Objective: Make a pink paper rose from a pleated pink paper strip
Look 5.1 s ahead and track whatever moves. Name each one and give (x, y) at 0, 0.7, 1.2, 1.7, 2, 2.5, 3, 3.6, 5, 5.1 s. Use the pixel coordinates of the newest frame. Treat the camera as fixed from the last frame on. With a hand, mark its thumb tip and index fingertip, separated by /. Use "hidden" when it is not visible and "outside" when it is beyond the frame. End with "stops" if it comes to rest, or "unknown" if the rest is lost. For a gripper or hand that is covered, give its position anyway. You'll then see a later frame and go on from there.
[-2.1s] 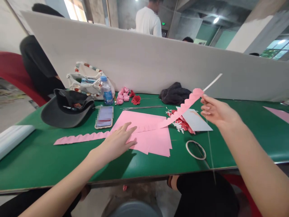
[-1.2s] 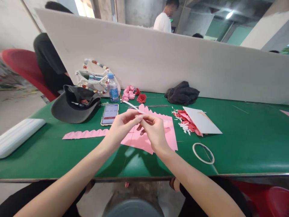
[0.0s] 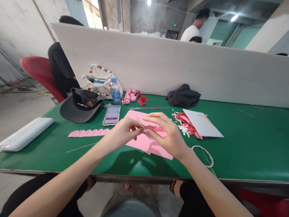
pleated pink paper strip with white tape: (153, 127) (147, 132) (146, 131) (145, 131) (150, 135) (149, 134) (148, 134) (147, 137) (145, 138) (146, 138)
left hand: (148, 130)/(148, 135) (144, 135)/(144, 139) (139, 134)/(143, 136) (139, 133)/(140, 136) (142, 136)/(144, 137) (138, 130)/(145, 125) (141, 132)/(144, 134) (141, 134)/(146, 135) (142, 135)/(144, 136) (142, 135)/(144, 137)
right hand: (147, 129)/(142, 122) (147, 136)/(143, 139) (146, 139)/(146, 142) (150, 143)/(148, 141) (153, 130)/(146, 126) (144, 131)/(145, 129) (144, 131)/(145, 129) (144, 132)/(144, 132) (145, 131)/(141, 133) (145, 132)/(141, 134)

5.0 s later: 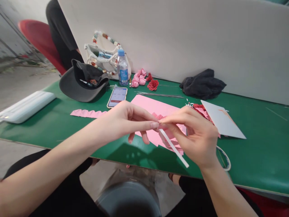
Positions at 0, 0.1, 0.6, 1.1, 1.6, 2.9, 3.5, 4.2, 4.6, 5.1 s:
pleated pink paper strip with white tape: (168, 134) (168, 134) (166, 134) (166, 136) (165, 136) (166, 135) (168, 131) (168, 120) (168, 119) (168, 123)
thin wire stem: hidden hidden (76, 136) (78, 135) (65, 142) hidden hidden hidden hidden hidden
left hand: (163, 128)/(166, 130) (163, 128)/(165, 130) (160, 127)/(162, 130) (161, 129)/(161, 132) (160, 127)/(161, 130) (162, 129)/(163, 131) (162, 123)/(160, 127) (158, 115)/(158, 119) stops
right hand: (167, 122)/(161, 125) (167, 123)/(161, 125) (161, 122)/(160, 124) (157, 125)/(157, 130) (158, 124)/(158, 128) (160, 124)/(158, 126) (162, 122)/(162, 119) (163, 121)/(170, 115) (162, 123)/(167, 127) (161, 126)/(168, 133)

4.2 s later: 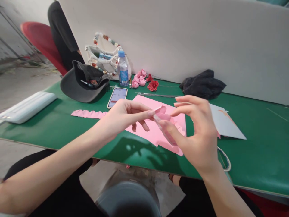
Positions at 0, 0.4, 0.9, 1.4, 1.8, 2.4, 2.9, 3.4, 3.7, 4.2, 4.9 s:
pleated pink paper strip with white tape: (167, 121) (167, 120) (168, 123) (169, 134) (169, 132) (169, 130) (167, 129) (168, 131) (169, 131) (169, 130) (172, 125)
left hand: (158, 115)/(157, 119) (157, 115)/(157, 120) (157, 116)/(158, 120) (161, 130)/(162, 131) (164, 124)/(164, 129) (163, 123)/(162, 126) (162, 122)/(161, 124) (162, 125)/(160, 125) (162, 125)/(162, 126) (163, 125)/(165, 126) (160, 120)/(163, 121)
right hand: (162, 121)/(169, 115) (162, 123)/(166, 128) (161, 127)/(167, 133) (160, 124)/(160, 126) (162, 121)/(161, 122) (162, 119)/(159, 120) (162, 122)/(160, 116) (161, 122)/(158, 118) (162, 120)/(161, 123) (164, 120)/(162, 122) (161, 122)/(163, 126)

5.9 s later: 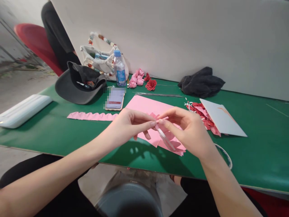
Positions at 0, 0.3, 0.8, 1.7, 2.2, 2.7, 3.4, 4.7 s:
pleated pink paper strip with white tape: (166, 131) (167, 133) (166, 132) (164, 132) (165, 132) (164, 131) (162, 115) (164, 121)
left hand: (159, 125)/(159, 127) (161, 129)/(159, 128) (161, 128)/(157, 128) (159, 128)/(158, 132) (159, 130)/(158, 131) (160, 128)/(161, 132) (152, 113)/(154, 119) (161, 122)/(160, 125)
right hand: (159, 121)/(159, 120) (160, 122)/(158, 124) (158, 121)/(158, 125) (157, 123)/(155, 125) (158, 120)/(158, 127) (158, 120)/(158, 127) (164, 122)/(169, 128) (158, 122)/(158, 121)

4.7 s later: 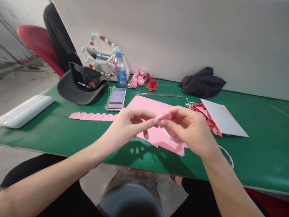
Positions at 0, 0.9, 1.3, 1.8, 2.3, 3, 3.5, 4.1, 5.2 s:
pleated pink paper strip with white tape: (166, 121) (169, 122) (169, 123) (170, 127) (169, 130) (169, 125) (169, 129) (171, 131) (169, 124)

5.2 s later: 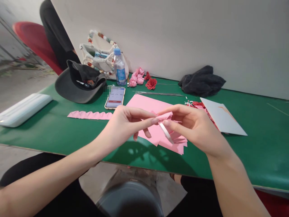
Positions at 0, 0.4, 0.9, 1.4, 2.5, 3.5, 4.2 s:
pleated pink paper strip with white tape: (170, 122) (170, 121) (168, 117) (168, 117) (165, 121) (164, 115) (166, 115)
left hand: (164, 122)/(164, 124) (161, 123)/(164, 124) (160, 121)/(164, 118) (159, 122)/(162, 119) (159, 125)/(164, 121) (159, 119)/(162, 115) (161, 120)/(162, 117)
right hand: (163, 123)/(158, 116) (163, 118)/(160, 119) (163, 118)/(162, 103) (164, 117)/(163, 103) (157, 123)/(164, 116) (158, 119)/(165, 123) (164, 129)/(172, 116)

